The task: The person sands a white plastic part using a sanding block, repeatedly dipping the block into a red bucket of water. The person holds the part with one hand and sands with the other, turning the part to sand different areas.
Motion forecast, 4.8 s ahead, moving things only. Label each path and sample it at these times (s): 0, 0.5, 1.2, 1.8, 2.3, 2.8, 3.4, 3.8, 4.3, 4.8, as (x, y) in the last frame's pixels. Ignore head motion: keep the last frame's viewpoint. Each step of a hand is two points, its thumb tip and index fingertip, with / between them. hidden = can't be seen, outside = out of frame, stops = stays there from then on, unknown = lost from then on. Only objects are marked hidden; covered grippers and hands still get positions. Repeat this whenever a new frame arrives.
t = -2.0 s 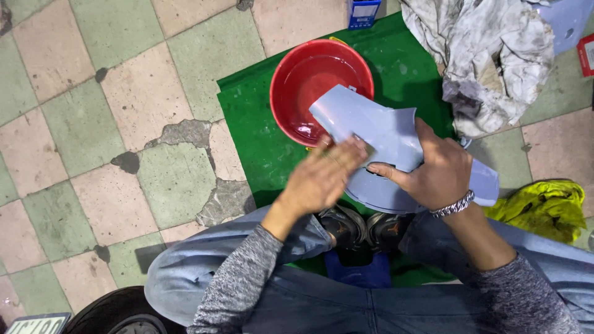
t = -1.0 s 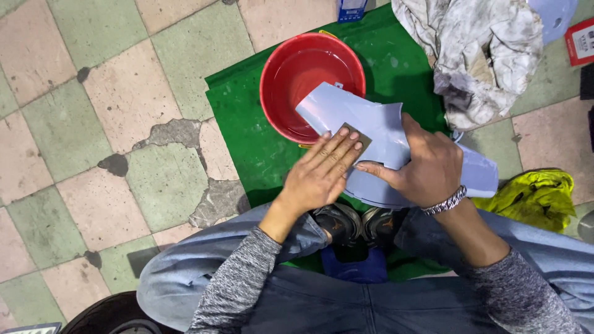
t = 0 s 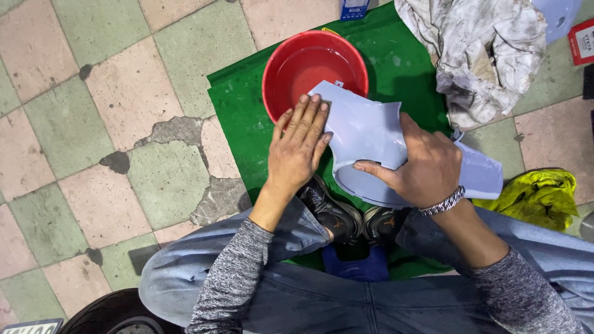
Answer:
small dark sanding block: (316, 106) (354, 138) (356, 140) (323, 111) (347, 129) (315, 107) (323, 109) (313, 104) (341, 125) (339, 124)
left hand: (331, 135)/(332, 107) (348, 162)/(357, 134) (351, 165)/(358, 139) (332, 139)/(335, 111) (345, 153)/(352, 126) (322, 134)/(327, 107) (332, 141)/(338, 113) (324, 134)/(325, 107) (343, 153)/(348, 126) (339, 146)/(345, 123)

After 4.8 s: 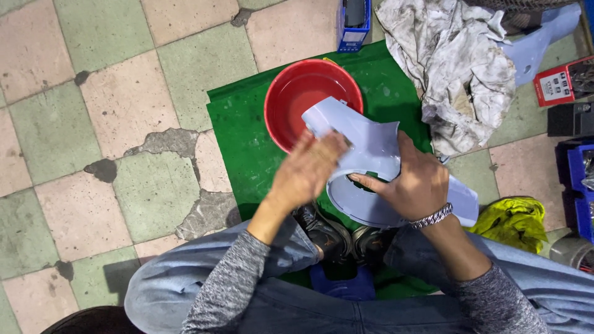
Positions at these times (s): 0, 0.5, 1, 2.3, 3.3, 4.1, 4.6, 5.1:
small dark sanding block: (339, 142) (318, 127) (347, 157) (344, 154) (349, 152) (347, 152) (361, 152) (328, 130)
left hand: (338, 162)/(345, 141) (324, 152)/(329, 128) (344, 183)/(353, 160) (342, 177)/(351, 154) (350, 181)/(356, 157) (345, 175)/(352, 153) (360, 174)/(367, 149) (341, 151)/(341, 128)
right hand: (357, 180)/(400, 136) (355, 181)/(399, 136) (356, 179)/(398, 135) (360, 181)/(402, 132) (363, 169)/(408, 128) (360, 180)/(398, 129) (369, 182)/(396, 129) (370, 185)/(395, 130)

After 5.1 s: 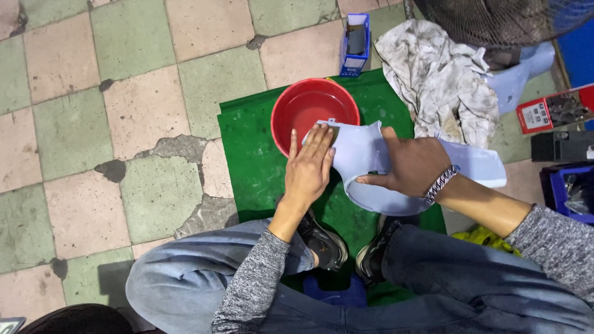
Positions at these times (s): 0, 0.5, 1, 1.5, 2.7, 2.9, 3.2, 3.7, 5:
pale blue-white plastic fairing part: (377, 160) (372, 163) (361, 167) (365, 163) (368, 153) (368, 152) stops
small dark sanding block: (327, 135) (356, 147) (338, 133) (345, 137) (316, 139) (339, 151) (338, 151) (319, 139) (334, 147)
left hand: (338, 154)/(338, 134) (356, 162)/(359, 143) (348, 148)/(345, 128) (353, 156)/(354, 135) (323, 161)/(324, 140) (339, 171)/(342, 150) (337, 171)/(340, 149) (326, 162)/(327, 142) (336, 167)/(338, 146)
right hand: (363, 185)/(386, 138) (356, 190)/(378, 142) (350, 191)/(365, 142) (350, 189)/(371, 144) (351, 183)/(379, 136) (351, 182)/(380, 137) (352, 179)/(382, 137) stops

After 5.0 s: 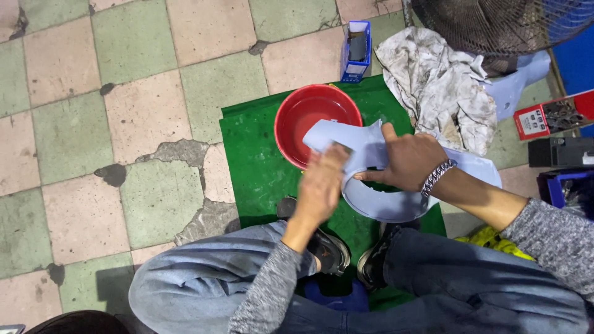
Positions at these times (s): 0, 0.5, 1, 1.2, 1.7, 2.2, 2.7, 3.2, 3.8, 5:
small dark sanding block: (340, 153) (337, 151) (325, 145) (347, 156) (316, 143) (347, 157) (327, 147) (320, 145) (334, 148) (322, 147)
left hand: (342, 173)/(344, 153) (338, 168)/(341, 153) (334, 163)/(335, 144) (343, 171)/(346, 153) (323, 160)/(322, 140) (344, 174)/(347, 155) (330, 165)/(332, 146) (331, 162)/(331, 144) (337, 166)/(339, 148) (329, 165)/(330, 151)

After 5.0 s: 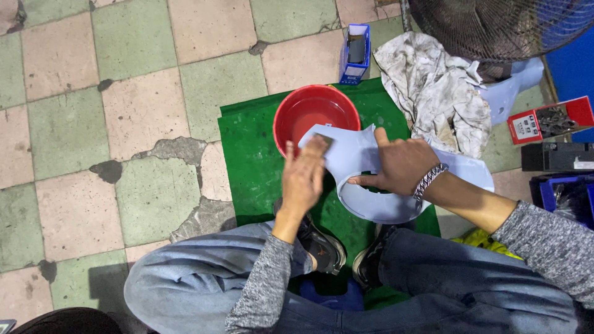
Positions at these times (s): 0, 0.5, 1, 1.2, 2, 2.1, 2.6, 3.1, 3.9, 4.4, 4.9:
small dark sanding block: (321, 145) (336, 153) (328, 150) (336, 152) (344, 159) (330, 149) (319, 144) (341, 157) (348, 161) (333, 151) (316, 144)
left hand: (327, 163)/(329, 149) (336, 173)/(341, 156) (329, 166)/(332, 152) (336, 173)/(339, 155) (342, 175)/(345, 160) (328, 164)/(331, 149) (327, 162)/(330, 146) (338, 173)/(341, 157) (344, 177)/(349, 162) (332, 167)/(336, 153) (320, 159)/(322, 146)

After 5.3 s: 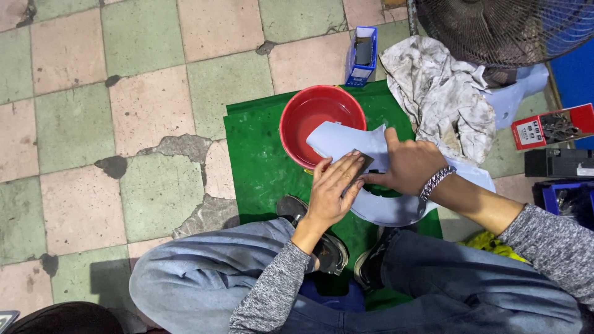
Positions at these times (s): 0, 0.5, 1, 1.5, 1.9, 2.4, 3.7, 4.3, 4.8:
small dark sanding block: (360, 162) (330, 144) (323, 143) (323, 145) (323, 146) (349, 163) (311, 141) (319, 147) (312, 144)
left hand: (363, 181)/(363, 160) (336, 161)/(340, 144) (328, 161)/(330, 144) (330, 162)/(331, 143) (334, 165)/(335, 146) (348, 178)/(352, 157) (320, 157)/(315, 136) stops
right hand: (359, 182)/(391, 144) (358, 181)/(387, 144) (354, 183)/(387, 145) (354, 182)/(388, 144) (353, 182)/(388, 144) (354, 185)/(387, 146) (352, 182)/(387, 144) (345, 184)/(384, 150) (347, 183)/(387, 147)

